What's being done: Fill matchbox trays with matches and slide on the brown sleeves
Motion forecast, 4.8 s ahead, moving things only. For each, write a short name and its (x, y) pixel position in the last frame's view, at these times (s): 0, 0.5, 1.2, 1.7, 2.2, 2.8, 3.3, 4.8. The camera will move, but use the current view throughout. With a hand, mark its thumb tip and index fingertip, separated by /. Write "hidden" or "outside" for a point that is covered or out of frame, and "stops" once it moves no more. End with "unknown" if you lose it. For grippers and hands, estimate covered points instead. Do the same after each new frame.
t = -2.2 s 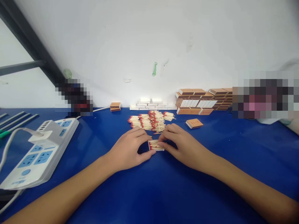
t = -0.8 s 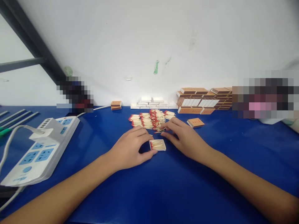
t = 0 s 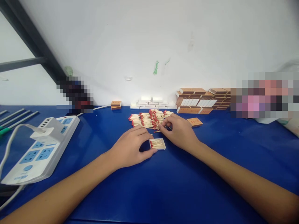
small bunch of red-tipped matches: hidden (159, 131) (160, 131) (160, 132) (161, 136) (159, 140) (157, 142) hidden
right hand: (160, 125)/(165, 129) (163, 131)/(162, 131) (162, 130)/(164, 132) (163, 130)/(166, 133) (165, 134)/(169, 137) (165, 140)/(168, 142) (164, 139)/(167, 143) (165, 128)/(166, 130)

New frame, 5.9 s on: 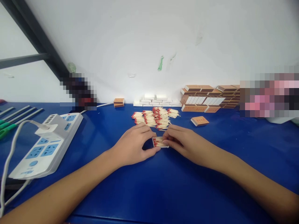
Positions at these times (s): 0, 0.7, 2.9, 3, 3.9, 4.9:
small bunch of red-tipped matches: hidden hidden hidden hidden (173, 122) (178, 126)

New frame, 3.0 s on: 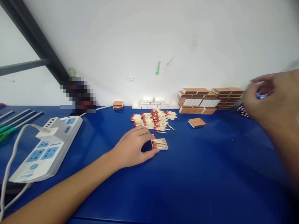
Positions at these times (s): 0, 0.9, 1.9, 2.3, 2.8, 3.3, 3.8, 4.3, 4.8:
small bunch of red-tipped matches: hidden (172, 124) (176, 128) (174, 128) (177, 127) (180, 129) (177, 126) (176, 128) (179, 129)
right hand: (251, 83)/(256, 82) (172, 124)/(175, 127) (178, 128)/(182, 132) (176, 126)/(179, 130) (180, 126)/(185, 131) (184, 128)/(189, 133) (178, 126)/(182, 129) (179, 127)/(182, 131) (182, 128)/(188, 133)

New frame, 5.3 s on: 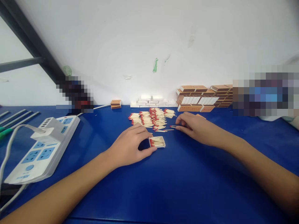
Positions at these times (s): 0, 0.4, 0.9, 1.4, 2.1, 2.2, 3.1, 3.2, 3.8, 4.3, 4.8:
small bunch of red-tipped matches: (175, 127) (175, 126) (157, 141) hidden hidden hidden hidden hidden hidden hidden hidden
red-tipped matchstick: hidden hidden hidden (161, 131) (161, 131) (161, 131) (160, 132) (162, 133) (158, 141) hidden hidden
right hand: (176, 126)/(178, 127) (177, 125)/(180, 128) (161, 141)/(163, 141) (164, 139)/(165, 142) (174, 126)/(175, 129) (172, 126)/(174, 129) (164, 131)/(167, 133) (166, 131)/(169, 134) (163, 140)/(165, 142) stops

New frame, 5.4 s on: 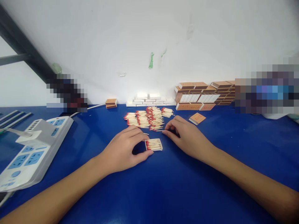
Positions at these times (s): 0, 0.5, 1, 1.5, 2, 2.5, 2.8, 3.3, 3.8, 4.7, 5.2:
white matchbox tray with matches: (154, 145) (154, 145) (154, 146) (154, 147) (152, 151) (152, 144) (152, 143) (152, 143) (152, 143) (154, 148) (154, 146)
red-tipped matchstick: (160, 131) (156, 141) hidden hidden hidden hidden hidden hidden hidden hidden hidden
small bunch of red-tipped matches: hidden hidden hidden hidden (150, 131) (155, 130) (154, 129) (155, 130) (152, 141) hidden hidden
left hand: (152, 151)/(149, 143) (152, 151)/(149, 143) (152, 152)/(151, 143) (152, 152)/(150, 144) (149, 155)/(150, 150) (149, 149)/(147, 142) (149, 149)/(147, 141) (149, 148)/(147, 142) (150, 149)/(149, 141) (152, 152)/(151, 145) (152, 152)/(151, 144)
right hand: (164, 131)/(167, 132) (161, 140)/(162, 144) (162, 137)/(162, 141) (165, 131)/(163, 132) (155, 131)/(158, 134) (160, 130)/(159, 131) (158, 130)/(159, 130) (159, 130)/(161, 131) (159, 141)/(161, 143) (155, 143)/(158, 144) (158, 143)/(161, 145)

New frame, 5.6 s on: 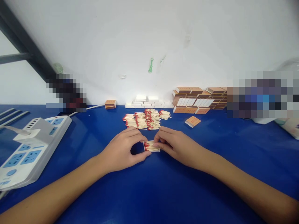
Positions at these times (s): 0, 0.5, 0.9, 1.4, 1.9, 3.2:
white matchbox tray with matches: (152, 146) (152, 146) (152, 147) (151, 144) (150, 140) (150, 140)
brown matchbox sleeve: (192, 121) (192, 121) (192, 121) (193, 121) (169, 139) (162, 139)
left hand: (150, 151)/(149, 144) (149, 152)/(149, 143) (150, 152)/(149, 142) (149, 150)/(148, 141) (148, 147)/(146, 138) (149, 149)/(149, 136)
right hand: (156, 143)/(158, 146) (155, 145)/(155, 146) (156, 144)/(157, 145) (199, 126)/(190, 119) (171, 145)/(163, 134) (163, 146)/(159, 137)

